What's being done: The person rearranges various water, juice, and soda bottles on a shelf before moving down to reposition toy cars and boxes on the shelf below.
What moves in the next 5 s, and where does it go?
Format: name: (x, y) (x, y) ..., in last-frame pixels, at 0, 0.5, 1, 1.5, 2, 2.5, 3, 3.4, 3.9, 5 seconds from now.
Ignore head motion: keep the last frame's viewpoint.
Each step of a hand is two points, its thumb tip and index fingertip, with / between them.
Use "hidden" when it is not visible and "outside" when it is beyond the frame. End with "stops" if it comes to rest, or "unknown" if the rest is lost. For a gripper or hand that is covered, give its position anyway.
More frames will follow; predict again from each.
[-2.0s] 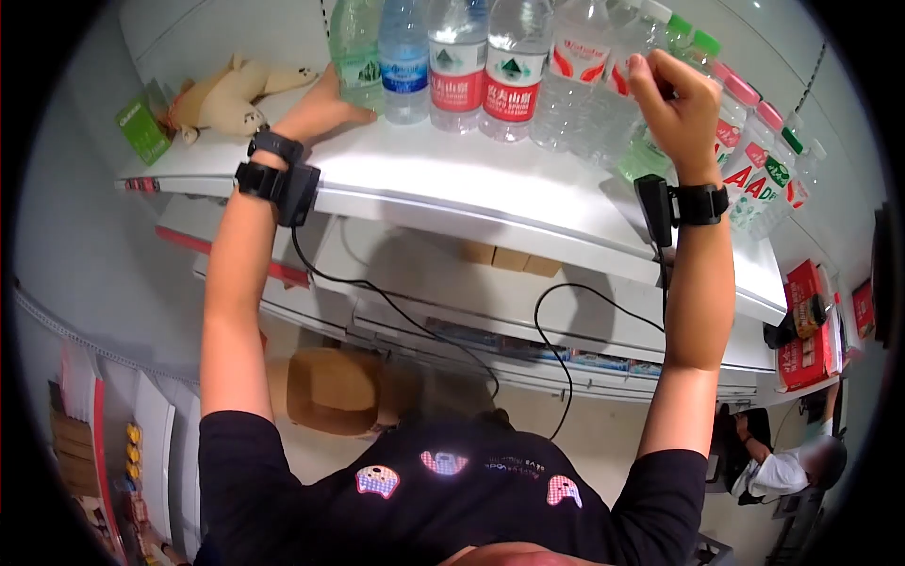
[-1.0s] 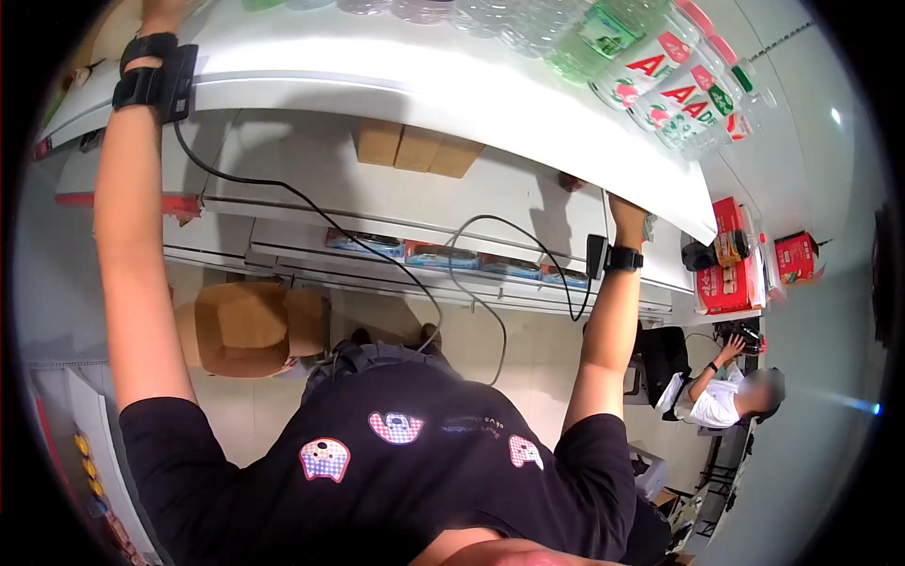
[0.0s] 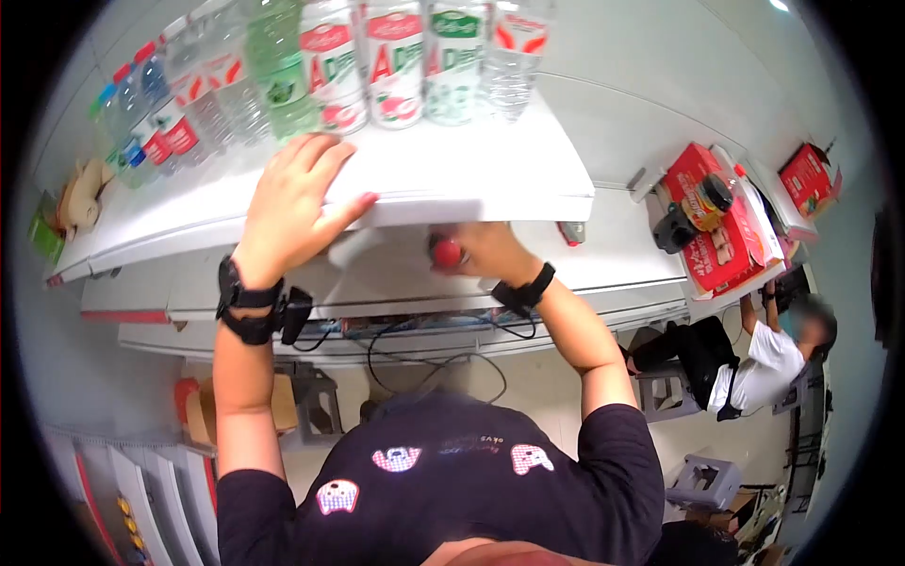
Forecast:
dark soda bottle with red cap and label: (447, 250) (664, 246) (570, 37) (536, 36) (537, 29) (536, 43) hidden hidden hidden hidden
left hand: (367, 193)/(345, 147) (381, 198)/(355, 144) (385, 200)/(356, 143) (381, 201)/(356, 143) (382, 202)/(353, 144) (379, 202)/(354, 145) (371, 202)/(354, 150) (355, 209)/(342, 159) (246, 272)/(239, 281) (294, 325)/(260, 283)
right hand: (441, 264)/(438, 231) (640, 301)/(664, 203) outside outside outside (538, 5)/outside (571, 167)/(586, 163) (555, 205)/(576, 193) (452, 248)/(458, 207) (404, 262)/(409, 242)

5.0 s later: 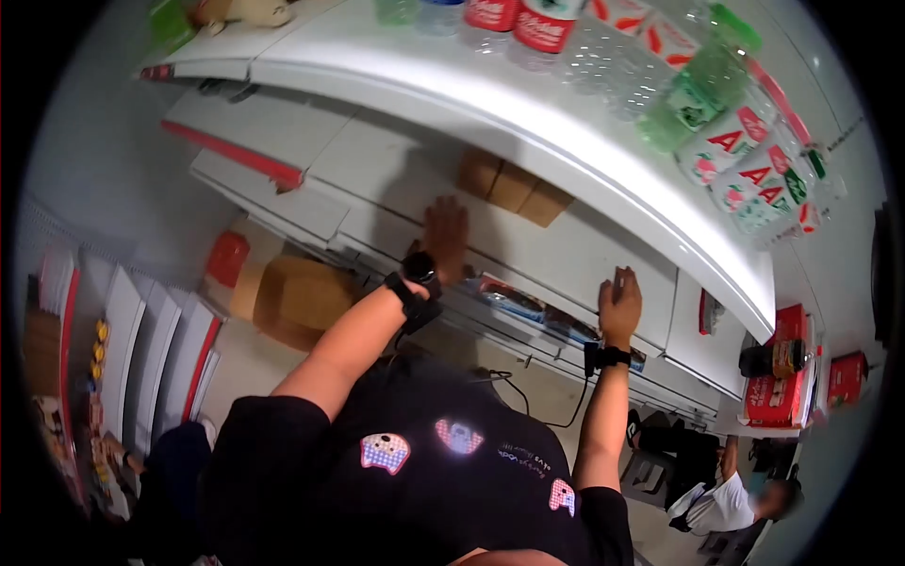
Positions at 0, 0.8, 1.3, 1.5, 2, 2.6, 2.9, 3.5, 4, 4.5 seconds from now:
toy car in blue and red blister pack: (512, 300) (512, 300) (512, 300) (512, 300) (512, 300) (512, 300) (512, 300) (502, 298) (548, 364) (586, 228)
left hand: (464, 271)/(456, 212) (470, 254)/(462, 206) (466, 261)/(468, 217) (457, 258)/(471, 221) (459, 259)/(477, 221) (468, 258)/(473, 223) (468, 255)/(467, 219) (468, 252)/(466, 205) (464, 252)/(464, 214) (462, 253)/(465, 221)
right hand: (612, 281)/(624, 267) (614, 292)/(612, 286) (449, 425)/(449, 424) (423, 445)/(428, 436) (436, 433)/(441, 426) (449, 386)/(454, 380) (472, 371)/(473, 365) (516, 304)/(521, 293) (557, 387)/(565, 372) (585, 201)/(602, 216)

